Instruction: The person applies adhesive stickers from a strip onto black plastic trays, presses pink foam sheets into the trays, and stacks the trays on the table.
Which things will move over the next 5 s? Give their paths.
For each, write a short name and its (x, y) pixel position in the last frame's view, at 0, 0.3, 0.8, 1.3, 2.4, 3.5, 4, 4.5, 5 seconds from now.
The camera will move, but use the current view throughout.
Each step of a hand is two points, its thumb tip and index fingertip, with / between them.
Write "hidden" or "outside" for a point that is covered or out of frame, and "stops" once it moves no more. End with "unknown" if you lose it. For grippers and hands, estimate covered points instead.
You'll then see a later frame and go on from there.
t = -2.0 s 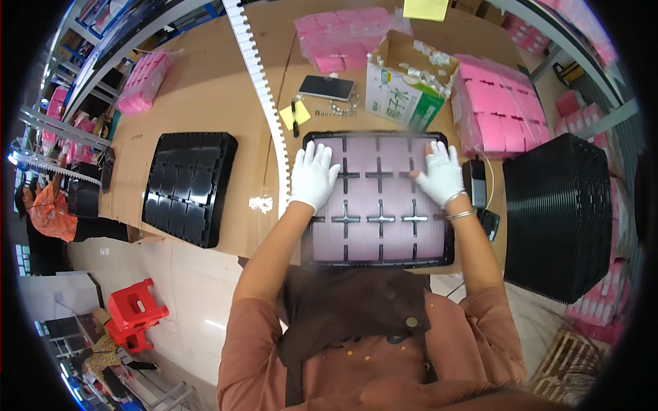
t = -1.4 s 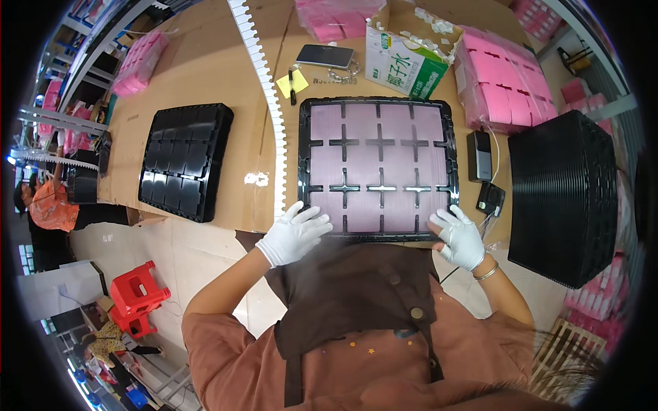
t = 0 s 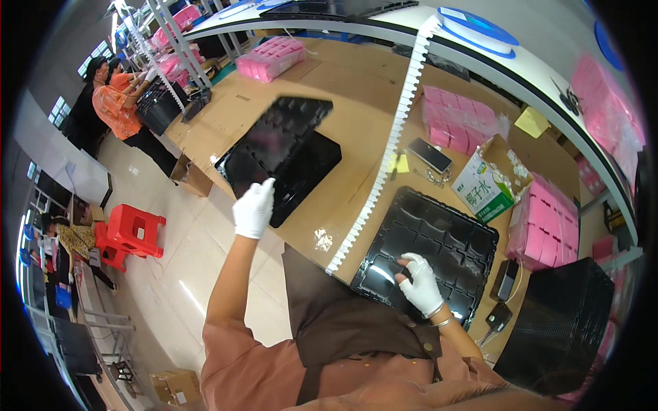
black plastic tray: (276, 144) (274, 162) stops
white sticker strip: (394, 144) (394, 144) (394, 144) (394, 164) (371, 152) (376, 151) (361, 161) (368, 163) (389, 146)
small white-backed sticker: hidden hidden hidden hidden (362, 239) (410, 201) stops
small white-backed sticker: hidden hidden hidden hidden hidden hidden (374, 259) (372, 282) (372, 282)
left hand: (269, 192)/(271, 183) (289, 208)/(291, 196) (343, 222)/(335, 201) (377, 218)/(370, 207) (359, 235)/(363, 240) (351, 227)/(359, 234) (350, 227)/(354, 226) (354, 237)/(359, 238) (358, 228)/(361, 224)
right hand: (401, 277)/(404, 263) (413, 282)/(417, 270) (405, 270)/(407, 261) (400, 255)/(396, 253) (364, 240)/(364, 239) (378, 228)/(382, 222) (377, 260)/(379, 258) (370, 255)/(375, 248) (430, 247)/(433, 247)

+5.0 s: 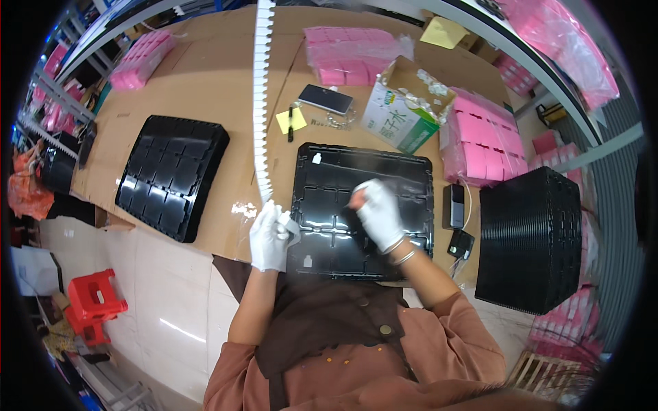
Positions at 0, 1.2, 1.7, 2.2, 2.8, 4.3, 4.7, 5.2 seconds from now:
white sticker strip: (260, 113) (276, 127) (266, 114) (256, 118) (256, 105) (252, 119) (251, 123) (245, 130)
left hand: (271, 210)/(273, 202) (303, 213)/(312, 213) (279, 215)/(288, 213) (265, 222)/(272, 220) (272, 221)/(278, 221) (269, 230)/(275, 229) stops
right hand: (358, 203)/(361, 202) (326, 230)/(329, 227) (417, 261)/(421, 260) (423, 246)/(426, 244) (422, 172)/(425, 169) (324, 156)/(325, 157) (328, 160)/(326, 161) (327, 155)/(328, 154)

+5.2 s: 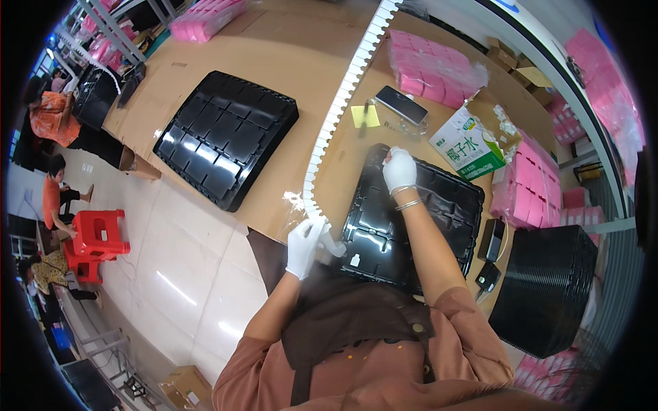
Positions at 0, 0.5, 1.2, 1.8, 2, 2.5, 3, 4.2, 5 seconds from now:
pink foam sheet: hidden hidden hidden hidden hidden (521, 170) (542, 168) (415, 214) (410, 223)
white sticker strip: (333, 115) (325, 128) (348, 129) (364, 95) stops
left hand: (321, 222)/(325, 221) (313, 217)/(318, 214) (320, 237)/(318, 228) (313, 235)/(303, 218) (302, 236)/(293, 220) (325, 233)/(318, 217) (296, 217)/(302, 209) (372, 213)/(376, 215) (350, 244)/(345, 211)
right hand: (389, 159)/(390, 158) (373, 247)/(369, 248) (364, 252)/(362, 254) (501, 124)/(498, 118) (529, 140)/(530, 134) (520, 188)/(525, 183) (553, 191)/(553, 188) (451, 259)/(448, 259) (446, 272)/(442, 278)

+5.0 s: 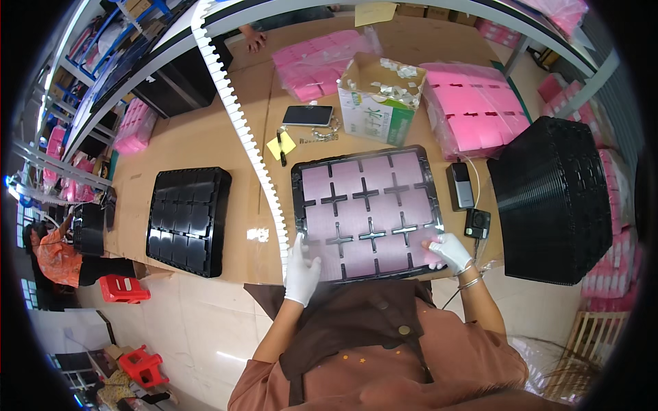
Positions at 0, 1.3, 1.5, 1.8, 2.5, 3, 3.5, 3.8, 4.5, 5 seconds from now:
black plastic tray: (367, 215) (367, 215) (367, 215) (367, 215) (365, 212) (161, 223) (182, 218) stops
pink foam sheet: (367, 215) (367, 215) (367, 215) (367, 215) (365, 213) (161, 225) hidden hidden hidden hidden
white sticker strip: (246, 139) (246, 139) (246, 139) (246, 139) (246, 139) (246, 139) (244, 142) (248, 145) (210, 170) (208, 170)
small white-backed sticker: hidden hidden hidden hidden hidden hidden hidden hidden (280, 246) (294, 210)
left hand: (317, 261)/(298, 235) (328, 189)/(315, 173) (328, 255)/(327, 231) (315, 288)/(322, 277) (316, 266)/(292, 247) (158, 339)/(148, 328) (210, 250)/(207, 245) (218, 252)/(211, 247) (266, 231)/(273, 232) (255, 236)/(264, 235)
right hand: (425, 243)/(426, 250) (392, 186)/(408, 158) (422, 245)/(421, 217) (434, 273)/(430, 252) (431, 246)/(444, 233) (360, 251)/(361, 220) (281, 216)/(276, 213) (284, 208)/(282, 209) (287, 245)/(289, 244) (315, 174)/(316, 174)

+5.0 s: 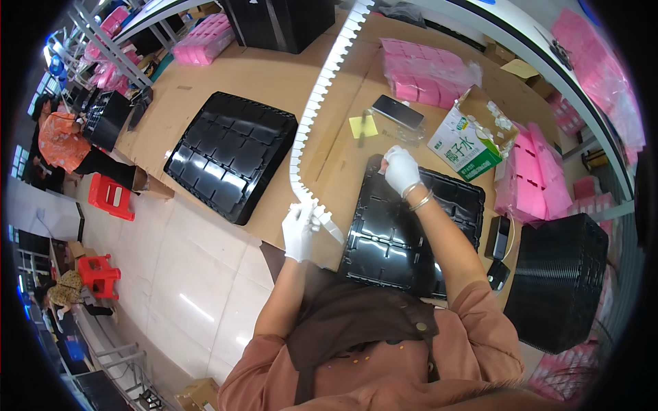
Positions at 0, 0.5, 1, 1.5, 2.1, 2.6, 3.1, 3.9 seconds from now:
white sticker strip: (311, 115) (314, 128) (321, 136) (321, 134) (346, 113) (354, 117) (358, 124) (362, 108)
small white-backed sticker: (362, 194) (384, 169) stops
small white-backed sticker: hidden hidden (351, 240) (363, 264) stops
small white-backed sticker: hidden hidden hidden hidden (406, 223) (443, 209) (471, 198) (471, 198)
left hand: (309, 202)/(317, 205) (317, 208)/(323, 207) (316, 209)/(322, 208) (322, 220)/(328, 220) (336, 209)/(341, 205) (345, 214)/(350, 213) (354, 219)/(359, 218) (337, 210)/(344, 211)
right hand: (386, 169)/(388, 169) (346, 209)/(348, 205) (350, 233)/(351, 230) (355, 240)/(357, 231) (417, 218)/(417, 217) (461, 195)/(470, 187) (365, 229)/(365, 226) (462, 268)/(462, 267)

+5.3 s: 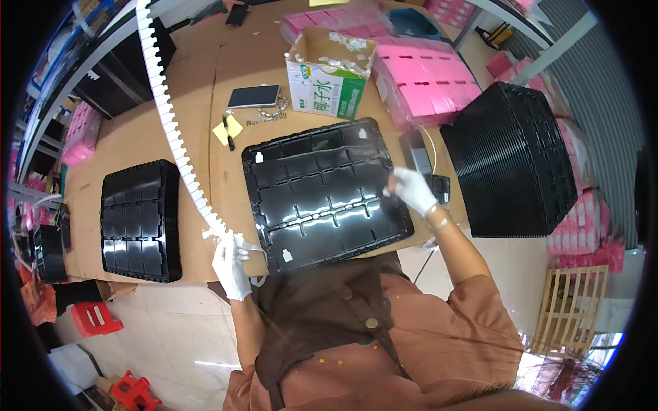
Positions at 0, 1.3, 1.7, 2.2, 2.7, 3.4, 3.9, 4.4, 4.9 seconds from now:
pink foam sheet: (426, 76) (426, 76) (426, 76) (426, 76) (426, 76) (426, 76) (426, 76) (429, 74) (394, 85)
white sticker strip: (170, 125) (174, 137) (183, 135) (188, 143) (185, 171) (190, 108) stops
small white-backed sticker: (362, 134) (347, 129) hidden hidden hidden hidden hidden hidden hidden
left hand: (227, 239)/(233, 234) (229, 239)/(237, 237) (241, 241)/(245, 236) (243, 240)/(249, 237) (231, 242)/(237, 239) (235, 265)/(222, 256) (237, 256)/(230, 247) (238, 244)/(234, 236) (289, 224)/(307, 210)
right hand: (394, 187)/(392, 188) (351, 127)/(349, 129) (268, 156)/(270, 155) (270, 151)/(272, 150) (295, 232)/(295, 236) (298, 245)/(297, 246) (347, 57)/(351, 52) (421, 103)/(423, 100) (380, 125)/(380, 126)

